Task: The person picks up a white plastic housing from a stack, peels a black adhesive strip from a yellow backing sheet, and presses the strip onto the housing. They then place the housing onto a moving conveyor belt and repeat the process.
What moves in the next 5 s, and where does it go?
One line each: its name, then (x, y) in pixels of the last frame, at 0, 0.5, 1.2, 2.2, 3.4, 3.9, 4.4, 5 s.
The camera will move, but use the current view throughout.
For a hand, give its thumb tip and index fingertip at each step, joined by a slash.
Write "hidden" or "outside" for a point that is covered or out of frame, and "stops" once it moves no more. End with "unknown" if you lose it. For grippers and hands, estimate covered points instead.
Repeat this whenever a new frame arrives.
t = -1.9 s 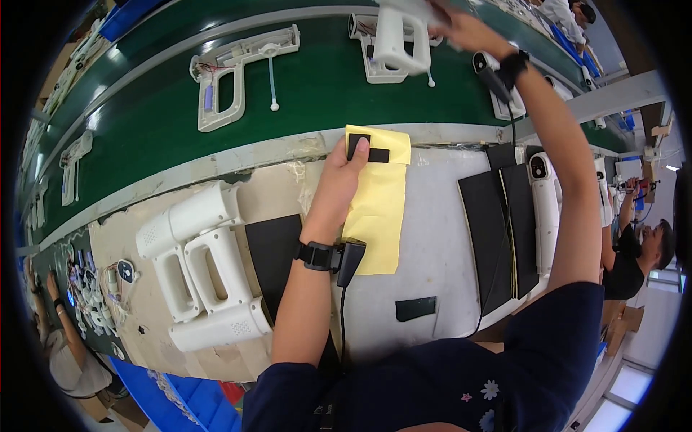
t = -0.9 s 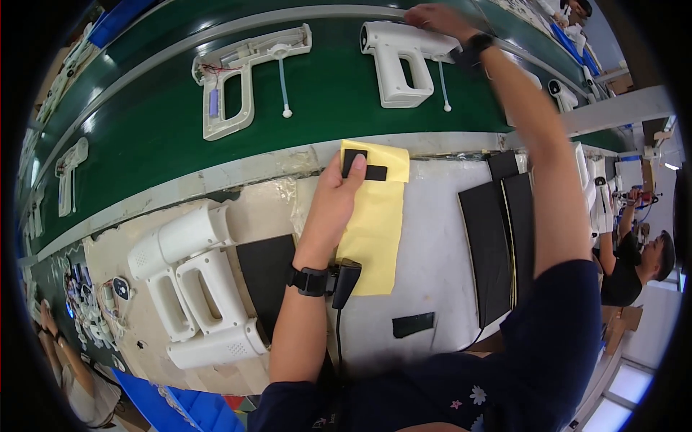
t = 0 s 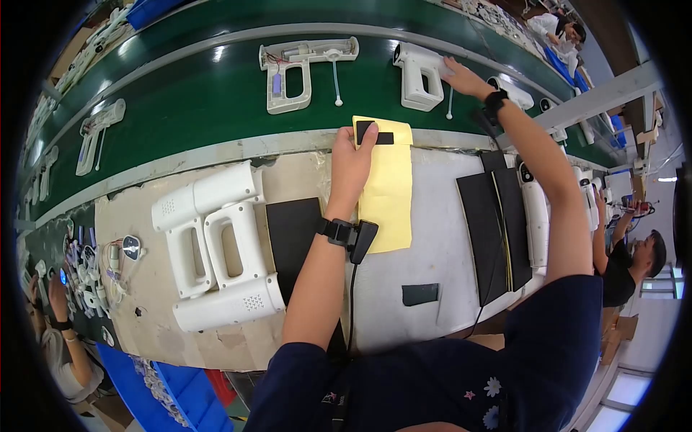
yellow backing sheet: (386, 187) (386, 182) (377, 180) (375, 180) (369, 199) (369, 199) (369, 185) (371, 183)
white plastic housing cover: (422, 72) (484, 89) stops
white plastic housing cover: (195, 216) (195, 216) (195, 216) (195, 216) (195, 216) (173, 218) (358, 60) (373, 67)
black adhesive strip: (384, 138) (373, 127) (326, 49) (345, 49) (345, 49) (345, 49) hidden hidden
black adhesive strip: (362, 131) (366, 133) (371, 138) (359, 119) (335, 82) (335, 82) hidden hidden
left hand: (374, 125)/(370, 131) (345, 124)/(344, 133) (359, 129)/(354, 135) (349, 124)/(346, 128) (369, 142)/(354, 127) (357, 141)/(346, 137) (352, 130)/(345, 135) (354, 129)/(350, 133)
right hand: (440, 72)/(442, 56) (361, 141)/(361, 126) (310, 59)/(315, 42) (353, 124)/(340, 117) (206, 216)/(192, 199) (190, 204)/(180, 194) (377, 46)/(355, 26) (393, 56)/(371, 39)

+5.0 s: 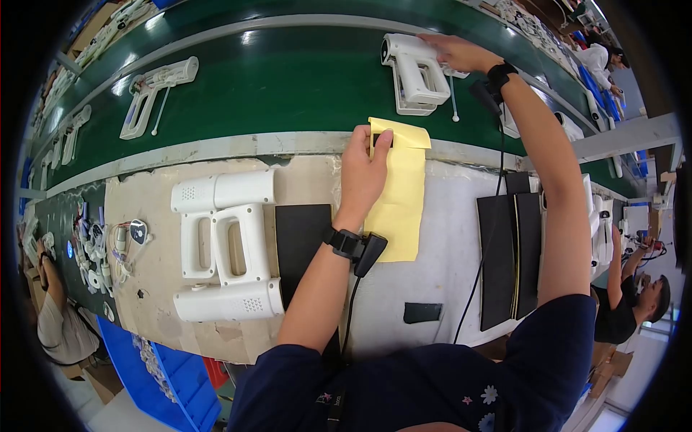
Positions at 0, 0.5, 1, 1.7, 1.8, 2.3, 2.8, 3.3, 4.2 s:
yellow backing sheet: (399, 192) (394, 192) (400, 190) (384, 194) (396, 192) (393, 202) (381, 202) (392, 171) (457, 176)
white plastic housing cover: (416, 65) (418, 72) (431, 73) (418, 74) (436, 74) (449, 79) stops
left hand: (388, 132)/(384, 135) (386, 133)/(380, 136) (390, 132)/(383, 135) (373, 130)/(368, 135) (380, 127)/(374, 132) (385, 124)/(380, 134) (365, 136)/(373, 143) (323, 196)/(364, 58) (224, 276)/(233, 117)
right hand: (439, 57)/(417, 35) (441, 65)/(419, 42) (435, 40)/(439, 41) (447, 58)/(455, 57) (458, 67)/(467, 59) (392, 148)/(387, 127) (392, 144)/(383, 132) (394, 119)/(379, 120) (362, 70)/(331, 73)

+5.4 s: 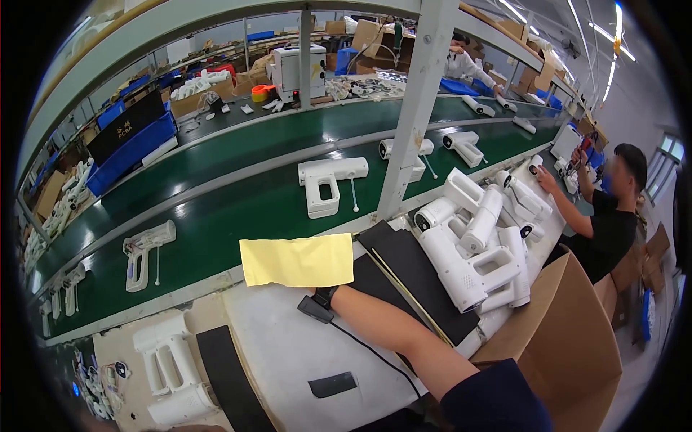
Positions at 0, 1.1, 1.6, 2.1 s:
yellow backing sheet: (297, 261) (265, 237) (284, 253) (283, 260)
black adhesive strip: hidden hidden (173, 207) (164, 220)
left hand: (55, 343)/(44, 278) (260, 264)/(256, 252) (267, 262)/(274, 264) (276, 270)/(271, 268)
right hand: (243, 282)/(238, 282) (298, 228)/(298, 222) (172, 213)/(175, 206) (164, 225)/(167, 217)

